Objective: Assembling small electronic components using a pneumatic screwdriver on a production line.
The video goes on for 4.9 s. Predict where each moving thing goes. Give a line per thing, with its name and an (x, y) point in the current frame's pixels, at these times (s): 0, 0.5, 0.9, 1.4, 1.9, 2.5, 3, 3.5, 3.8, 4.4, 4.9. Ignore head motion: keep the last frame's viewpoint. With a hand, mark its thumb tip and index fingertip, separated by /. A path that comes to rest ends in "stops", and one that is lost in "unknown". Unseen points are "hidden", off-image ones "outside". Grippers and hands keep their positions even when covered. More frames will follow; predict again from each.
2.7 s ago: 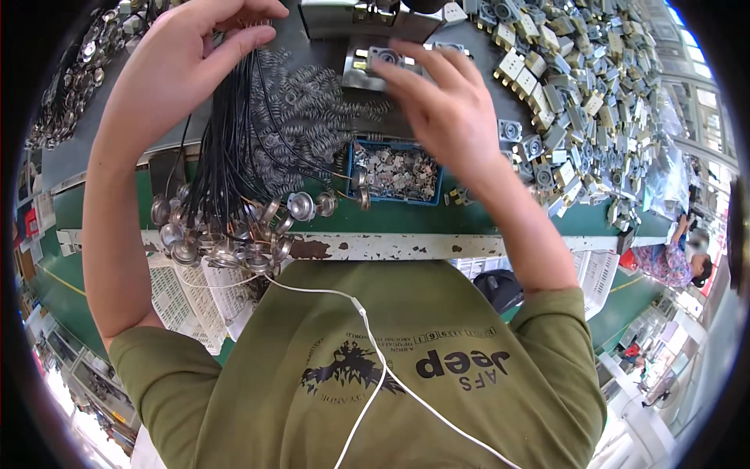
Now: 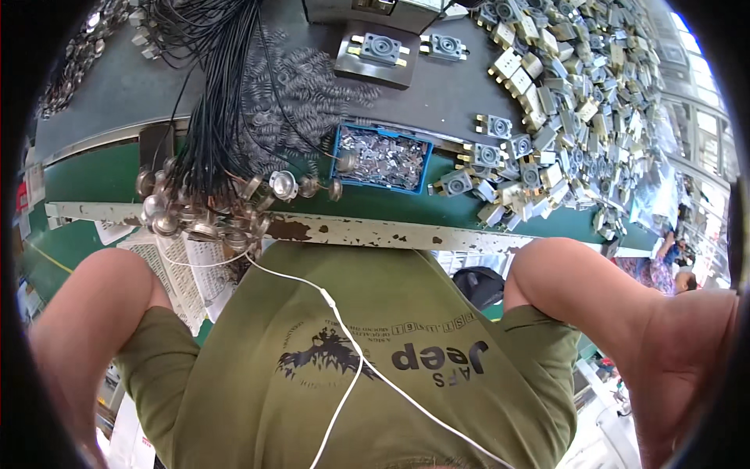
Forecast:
round metal sensor with black lead: (346, 162) (346, 162) (346, 162) (375, 91) (386, 140) (371, 75) (425, 84) (419, 76) (436, 67) (405, 89) (364, 128)

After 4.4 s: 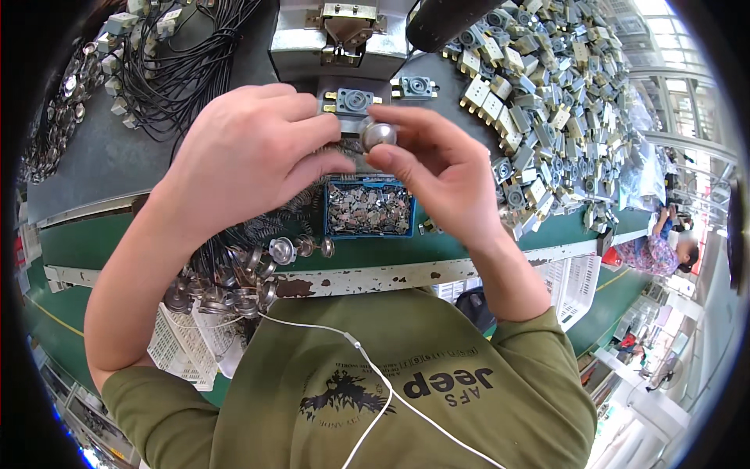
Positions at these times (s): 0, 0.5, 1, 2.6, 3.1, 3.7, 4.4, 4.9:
round metal sensor with black lead: (379, 137) (347, 181) (353, 103) stops
black pneumatic screwdriver: (445, 20) (445, 20) (445, 20) outside (459, 23) (488, 22) (415, 34) (439, 74)
left hand: (321, 153)/(305, 145) (320, 188)/(354, 160) (331, 117)/(345, 92) (336, 119)/(353, 92) (333, 113)/(348, 86) (337, 113)/(344, 89) (335, 112)/(342, 87) (343, 142)/(359, 124)
right hand: (376, 155)/(368, 112) (397, 128)/(430, 147) (625, 21)/(617, 4) unknown

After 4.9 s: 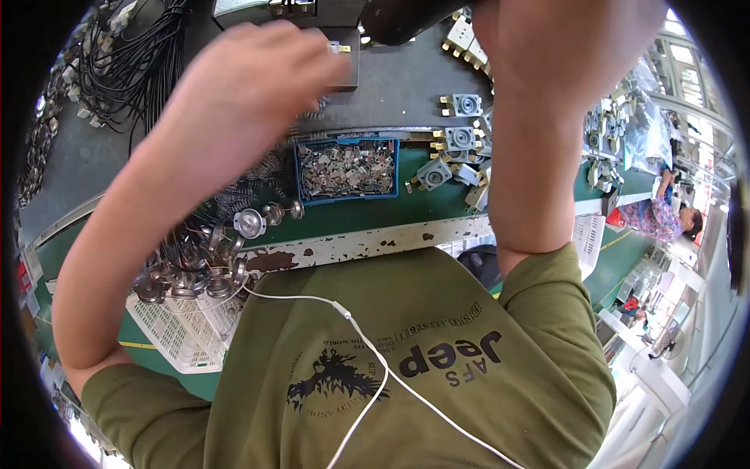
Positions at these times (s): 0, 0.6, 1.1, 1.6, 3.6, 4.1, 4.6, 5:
grey switch housing with brass terminals: (334, 49) (334, 49) (334, 49) (334, 49) (316, 57) stops
black pneumatic screwdriver: (410, 14) outside hidden hidden outside outside outside outside
left hand: (308, 100)/(324, 78) (347, 189)/(345, 183) (331, 186)/(340, 176) (317, 189)/(331, 174) (293, 70)/(277, 59) (293, 79)/(270, 65) (289, 81)/(261, 70) (295, 74)/(288, 47)

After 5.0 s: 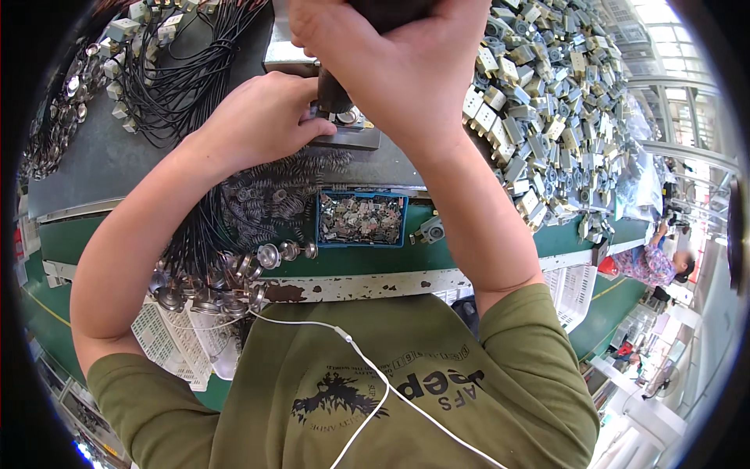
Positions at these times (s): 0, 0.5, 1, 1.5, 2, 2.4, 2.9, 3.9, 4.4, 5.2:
round metal sensor with black lead: (348, 114) (345, 121) (341, 128) hidden hidden hidden hidden hidden hidden hidden
black pneumatic screwdriver: (357, 35) (356, 14) (432, 39) stops
grey switch housing with brass terminals: hidden hidden hidden hidden (407, 156) (385, 145) (394, 131) (352, 120) (374, 119) (349, 108)
left hand: (326, 125)/(322, 98) (325, 128)/(324, 101) (318, 144)/(341, 120) (151, 4)/outside (244, 116)/(250, 110) (276, 119)/(280, 106) (275, 124)/(272, 117) (255, 88)/(262, 73) (254, 92)/(262, 77) (217, 114)/(230, 94)

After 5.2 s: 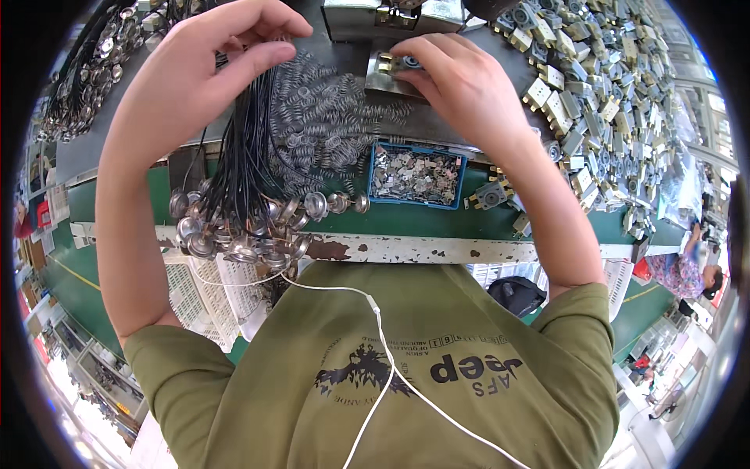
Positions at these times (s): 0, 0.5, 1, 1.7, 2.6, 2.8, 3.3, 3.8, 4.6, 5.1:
round metal sensor with black lead: hidden hidden hidden hidden hidden (420, 127) (405, 161) (408, 166) (470, 92) (442, 77)
left hand: (271, 53)/(285, 36) (232, 173)/(235, 173) (209, 169)/(208, 171) (258, 183)/(264, 182) (277, 196)/(278, 184) (300, 100)/(305, 81) (404, 66)/(398, 53) (401, 76)/(400, 58) (381, 90)/(386, 75) (363, 79)/(358, 67)
right hand: (406, 84)/(405, 66) (279, 155)/(287, 152) (269, 140)/(282, 148) (305, 138)/(306, 117) (349, 162)/(331, 99) (419, 150)/(392, 100) (397, 173)/(381, 146) (399, 174)/(375, 157) (447, 110)/(444, 76) (441, 88)/(425, 61)

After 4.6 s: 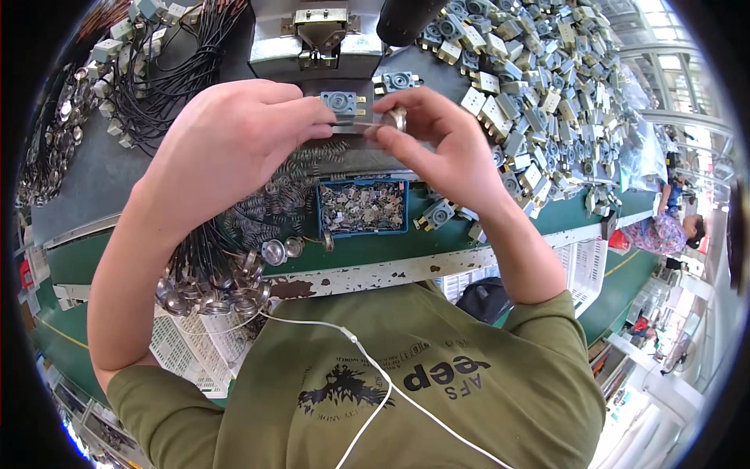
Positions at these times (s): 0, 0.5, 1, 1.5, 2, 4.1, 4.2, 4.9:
black pneumatic screwdriver: (409, 19) (409, 19) (409, 19) (409, 19) (409, 19) outside outside (456, 11)
round metal sensor with black lead: (397, 120) (368, 111) (394, 78) (386, 111) (349, 150) (345, 106) stops
left hand: (311, 136)/(313, 121) (292, 129)/(287, 118) (305, 123)/(307, 108) (306, 141)/(323, 114) (320, 164)/(297, 143) (325, 118)/(334, 94) (325, 117)/(334, 95) (324, 112)/(333, 88)
right hand: (379, 141)/(373, 106) (369, 121)/(355, 95) (411, 100)/(371, 60) (371, 143)/(369, 97) (358, 164)/(327, 141) unknown

